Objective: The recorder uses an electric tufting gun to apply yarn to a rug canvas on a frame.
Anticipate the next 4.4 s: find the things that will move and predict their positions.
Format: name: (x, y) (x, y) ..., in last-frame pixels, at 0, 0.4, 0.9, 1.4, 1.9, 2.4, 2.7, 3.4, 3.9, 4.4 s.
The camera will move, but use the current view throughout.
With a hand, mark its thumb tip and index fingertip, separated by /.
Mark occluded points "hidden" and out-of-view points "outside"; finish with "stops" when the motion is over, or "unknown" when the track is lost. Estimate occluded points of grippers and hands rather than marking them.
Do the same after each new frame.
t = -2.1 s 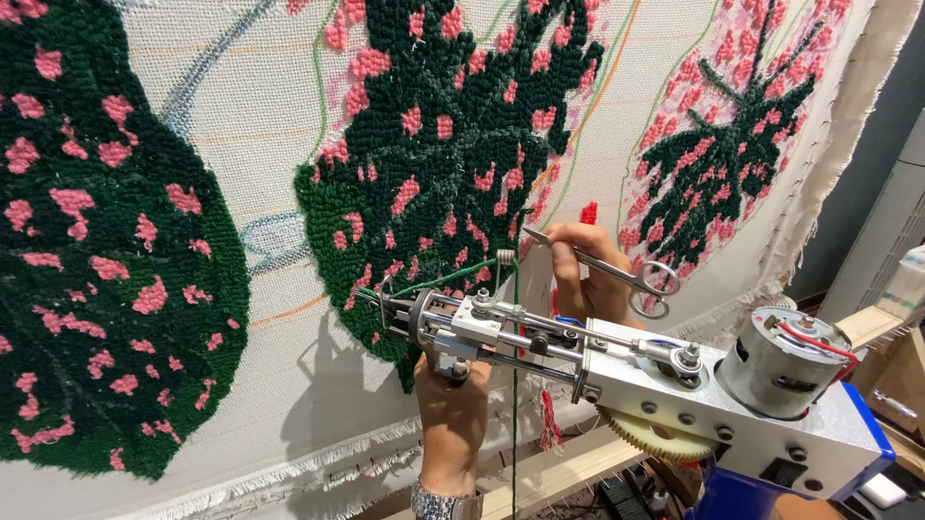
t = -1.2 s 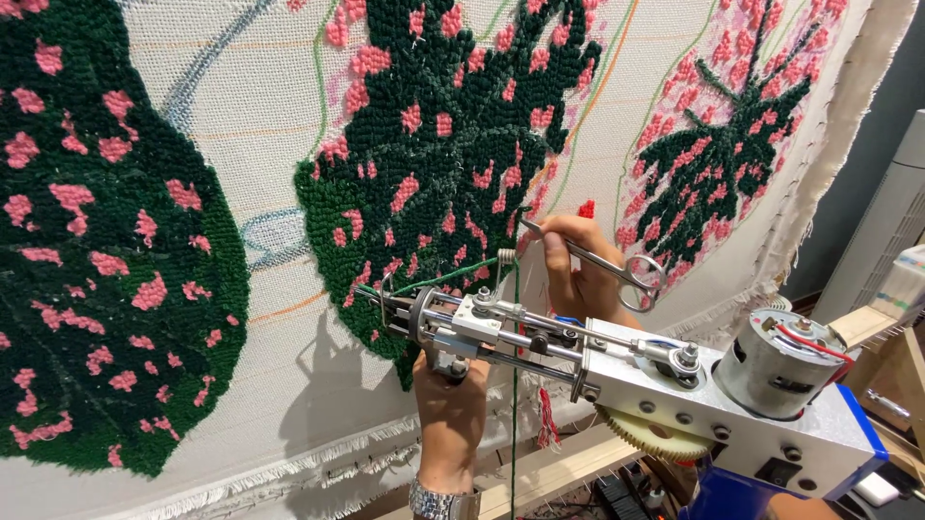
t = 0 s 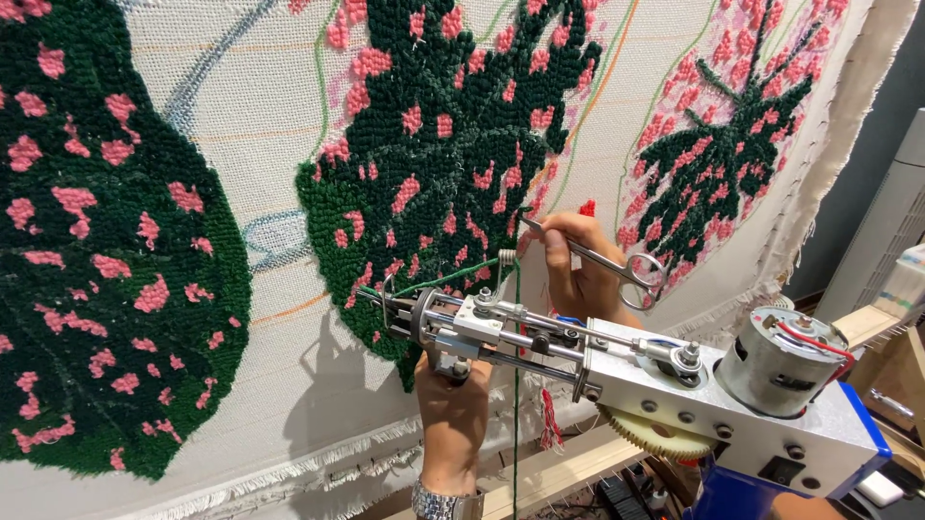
small metal scissors: (601, 261) (587, 253) (591, 252) (645, 248) (586, 208) (618, 225) (629, 246) (599, 260) (611, 245) (594, 241)
left hand: (478, 357)/(468, 324) (474, 367)/(460, 344) (482, 363)/(480, 355) (479, 357)/(464, 318) (480, 365)/(463, 335) (481, 367)/(475, 350) (476, 366)/(464, 342) (480, 367)/(467, 341) (479, 365)/(468, 330) (479, 367)/(474, 342)
right hand: (554, 234)/(547, 224) (537, 231)/(533, 219) (540, 230)/(535, 220) (602, 227)/(579, 225) (540, 212)/(540, 211) (581, 227)/(568, 227) (603, 226)/(566, 231) (558, 233)/(546, 230) (571, 231)/(553, 222) (548, 225)/(536, 217)

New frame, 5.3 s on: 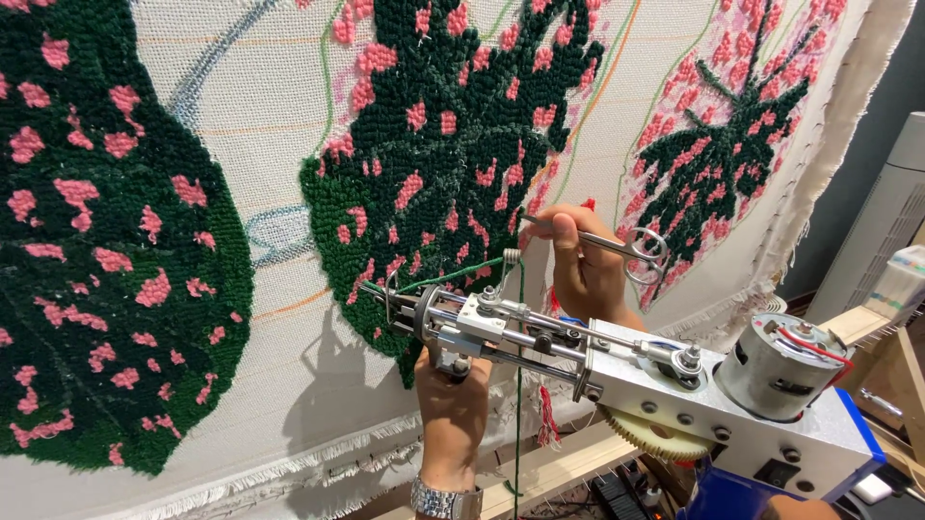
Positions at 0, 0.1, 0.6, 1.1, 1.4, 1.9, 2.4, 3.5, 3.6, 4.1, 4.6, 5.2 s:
small metal scissors: (606, 244) (600, 240) (609, 251) (592, 242) (574, 254) (598, 260) (592, 254) (596, 254) (590, 250) (604, 256) (592, 244) (593, 245)
left hand: (479, 362)/(473, 334) (478, 361)/(470, 334) (473, 356)/(473, 331) (480, 367)/(472, 340) (476, 366)/(473, 351) (474, 362)/(470, 342) (478, 363)/(468, 330) (475, 363)/(470, 338) (476, 360)/(471, 333) (483, 367)/(463, 317) (476, 372)/(466, 350) (480, 373)/(479, 346)
right hand: (564, 225)/(542, 217) (558, 219)/(540, 214) (572, 235)/(550, 224) (545, 224)/(530, 218) (524, 229)/(521, 218) (557, 232)/(540, 223) (547, 229)/(530, 223) (553, 226)/(534, 221) (546, 225)/(531, 219) (569, 234)/(549, 222) (550, 218)/(534, 212) (550, 219)/(534, 215)

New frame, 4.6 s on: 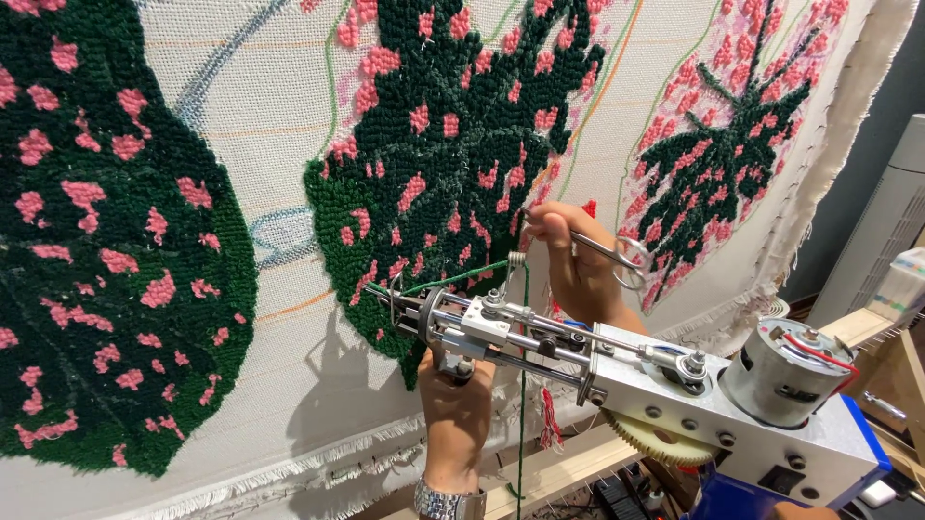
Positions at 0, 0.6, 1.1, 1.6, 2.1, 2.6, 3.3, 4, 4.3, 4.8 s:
left hand: (478, 373)/(468, 351) (482, 374)/(481, 348) (478, 363)/(474, 338) (478, 365)/(470, 341) (479, 371)/(475, 342) (477, 365)/(473, 337) (479, 369)/(474, 335) (465, 363)/(460, 349) (469, 359)/(465, 341) (452, 354)/(453, 331)
right hand: (552, 220)/(536, 214) (552, 220)/(536, 216) (568, 235)/(546, 227) (566, 231)/(544, 223) (568, 231)/(546, 226) (578, 233)/(553, 227) (549, 224)/(532, 220) (574, 231)/(550, 227) (564, 226)/(540, 221) (577, 234)/(553, 228)

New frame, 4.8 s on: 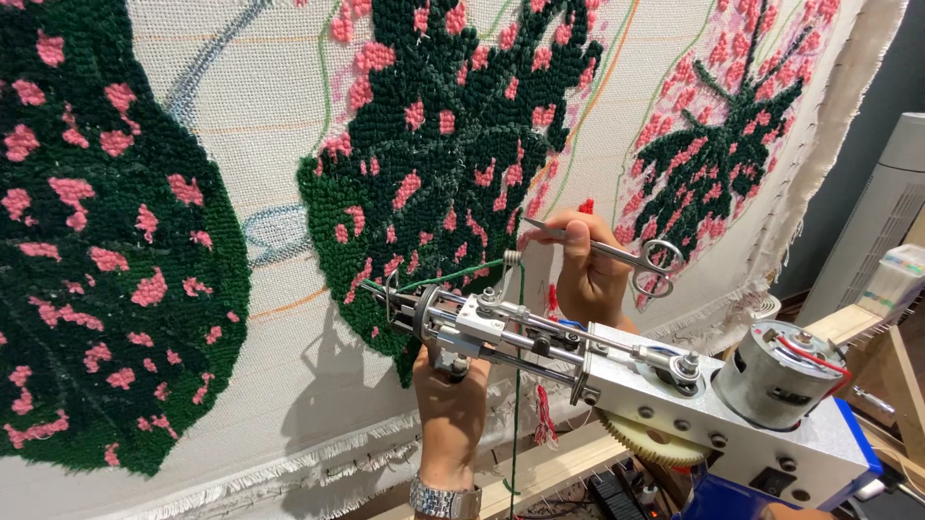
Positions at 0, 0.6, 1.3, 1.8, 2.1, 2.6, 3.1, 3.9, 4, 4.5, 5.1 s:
small metal scissors: (610, 251) (601, 243) (605, 255) (601, 249) (599, 246) (581, 243) (601, 253) (603, 251) (601, 248) (606, 251) (602, 244)
left hand: (451, 351)/(452, 328) (476, 368)/(463, 340) (479, 362)/(473, 331) (478, 368)/(476, 347) (477, 367)/(470, 339) (475, 363)/(476, 342) (479, 369)/(471, 335) stops
right hand: (577, 230)/(553, 224) (561, 226)/(539, 219) (571, 234)/(550, 224) (564, 230)/(543, 221) (560, 224)/(539, 217) (535, 221)/(527, 213) (567, 232)/(546, 222) (569, 228)/(547, 220) (567, 227)/(545, 219) (572, 228)/(549, 221) (566, 221)/(543, 217)

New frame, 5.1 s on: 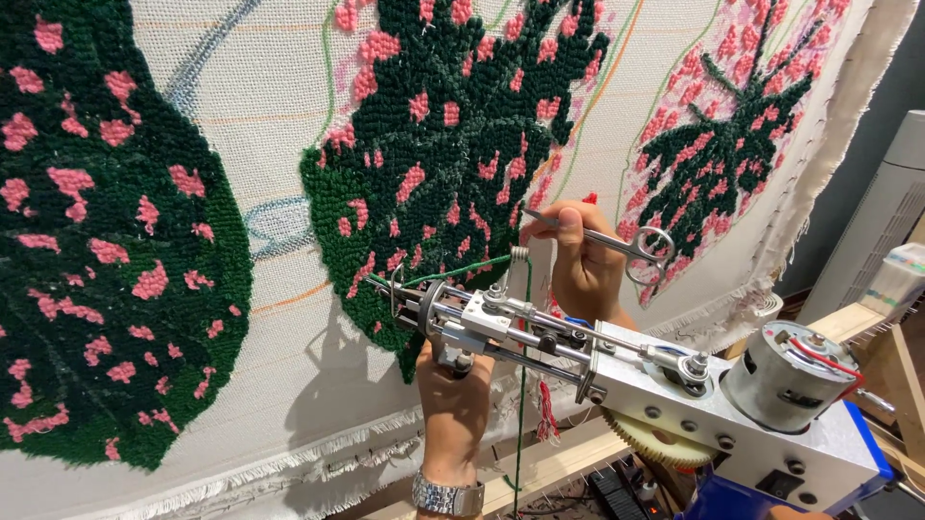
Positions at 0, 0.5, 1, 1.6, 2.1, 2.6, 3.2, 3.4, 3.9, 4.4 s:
left hand: (477, 360)/(468, 331) (478, 364)/(476, 346) (482, 356)/(468, 323) (480, 363)/(476, 338) (480, 360)/(472, 341) (481, 359)/(477, 353) (479, 362)/(472, 347) (480, 365)/(474, 348) (478, 356)/(475, 339) (481, 360)/(473, 349)

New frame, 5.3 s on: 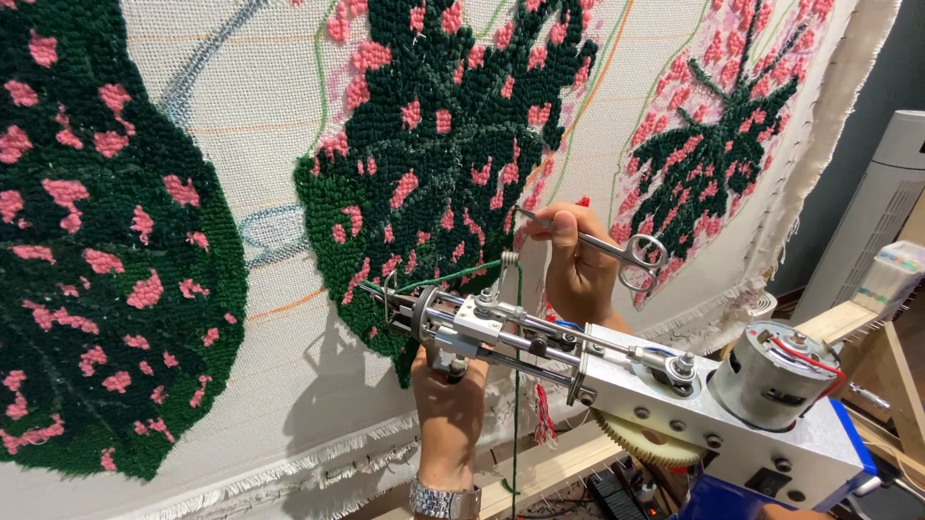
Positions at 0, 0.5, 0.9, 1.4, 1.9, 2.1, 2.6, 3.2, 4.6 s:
electric tufting gun: (645, 393) (644, 394) (643, 393) (644, 393) (646, 398) (645, 396) (639, 396) (634, 357) (726, 337)
small metal scissors: (600, 244) (605, 250) (591, 240) (593, 242) (595, 245) (608, 249) (610, 249) (578, 443) (627, 456)
left hand: (475, 369)/(470, 343) (474, 363)/(467, 352) (474, 365)/(468, 353) (475, 368)/(464, 347) (448, 356)/(450, 336) (477, 368)/(467, 357) (472, 361)/(468, 343) (466, 358)/(452, 342) (587, 384)/(573, 375)
right hand: (565, 223)/(543, 217) (571, 226)/(547, 220) (552, 216)/(532, 211) (556, 219)/(536, 212) (559, 221)/(537, 215) (575, 224)/(550, 219) (579, 223)/(550, 220) (597, 451)/(593, 435) (826, 395)/(755, 404)

